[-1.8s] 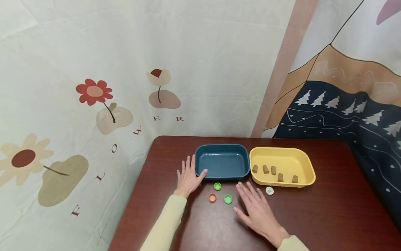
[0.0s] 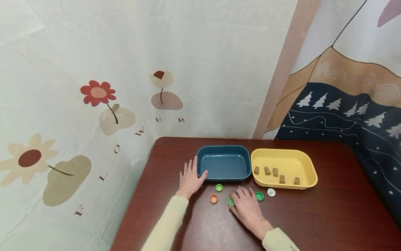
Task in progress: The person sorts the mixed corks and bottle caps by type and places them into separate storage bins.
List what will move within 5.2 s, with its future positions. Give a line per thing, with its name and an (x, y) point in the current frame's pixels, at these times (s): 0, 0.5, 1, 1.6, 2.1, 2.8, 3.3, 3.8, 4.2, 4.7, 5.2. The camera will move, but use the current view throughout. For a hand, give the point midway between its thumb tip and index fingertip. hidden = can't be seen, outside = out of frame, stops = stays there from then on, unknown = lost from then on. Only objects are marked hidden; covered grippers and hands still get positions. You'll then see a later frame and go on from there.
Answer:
light mint-green bottle cap: (231, 202) (235, 191) (238, 176) (231, 164) (226, 162) (226, 165) stops
right hand: (225, 204) (228, 192) (231, 177) (224, 164) (220, 162) (220, 164) (225, 158) (239, 175) (243, 192) (247, 198) (248, 198)

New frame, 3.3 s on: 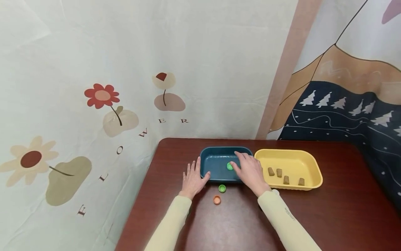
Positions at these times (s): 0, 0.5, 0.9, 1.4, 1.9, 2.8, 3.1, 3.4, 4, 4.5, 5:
dark green bottle cap: (262, 198) (262, 198) (262, 198) (262, 198) (262, 198) (262, 201) (261, 201) (260, 199) (253, 185) (244, 173) (238, 167)
right hand: (227, 159) (242, 176) (246, 193) (250, 199) (252, 199) (257, 203) (257, 203) (254, 200) (247, 186) (237, 174) (232, 168)

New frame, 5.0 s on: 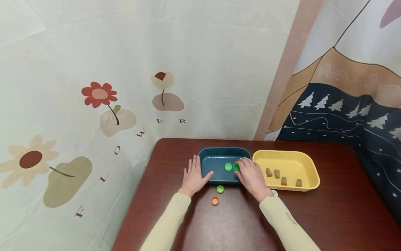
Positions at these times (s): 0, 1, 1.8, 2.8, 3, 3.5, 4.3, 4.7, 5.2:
right hand: (230, 168) (226, 170) (227, 169) (245, 172) (255, 176) (264, 187) (267, 196) (265, 199) (263, 204)

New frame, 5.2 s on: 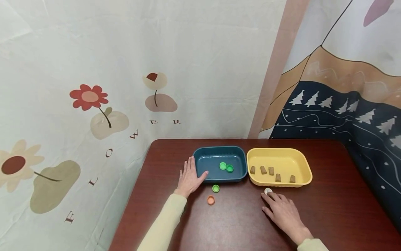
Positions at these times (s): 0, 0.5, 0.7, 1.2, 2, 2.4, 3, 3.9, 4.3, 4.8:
white bottle cap: (268, 191) (267, 194) (266, 196) (266, 196) (267, 200) (267, 200) (258, 197) (237, 183) (228, 174) (223, 168)
right hand: (258, 202) (258, 199) (259, 198) (260, 197) (262, 200) (262, 201) (251, 199) (231, 185) (221, 175) (216, 170)

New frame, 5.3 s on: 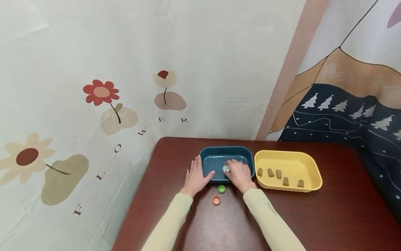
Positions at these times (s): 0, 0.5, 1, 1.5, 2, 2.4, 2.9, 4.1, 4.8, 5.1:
right hand: (220, 170) (220, 172) (224, 168) (242, 173) (243, 178) stops

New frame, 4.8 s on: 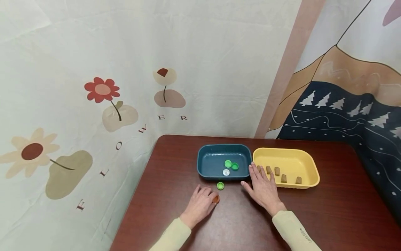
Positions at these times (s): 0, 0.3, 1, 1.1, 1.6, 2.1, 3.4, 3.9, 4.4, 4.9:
orange bottle cap: (216, 199) (218, 195) (217, 170) (217, 167) (218, 159) stops
left hand: (211, 200) (214, 197) (213, 172) (213, 169) (215, 159) (214, 162) (218, 170) (217, 184) (219, 193) (221, 192)

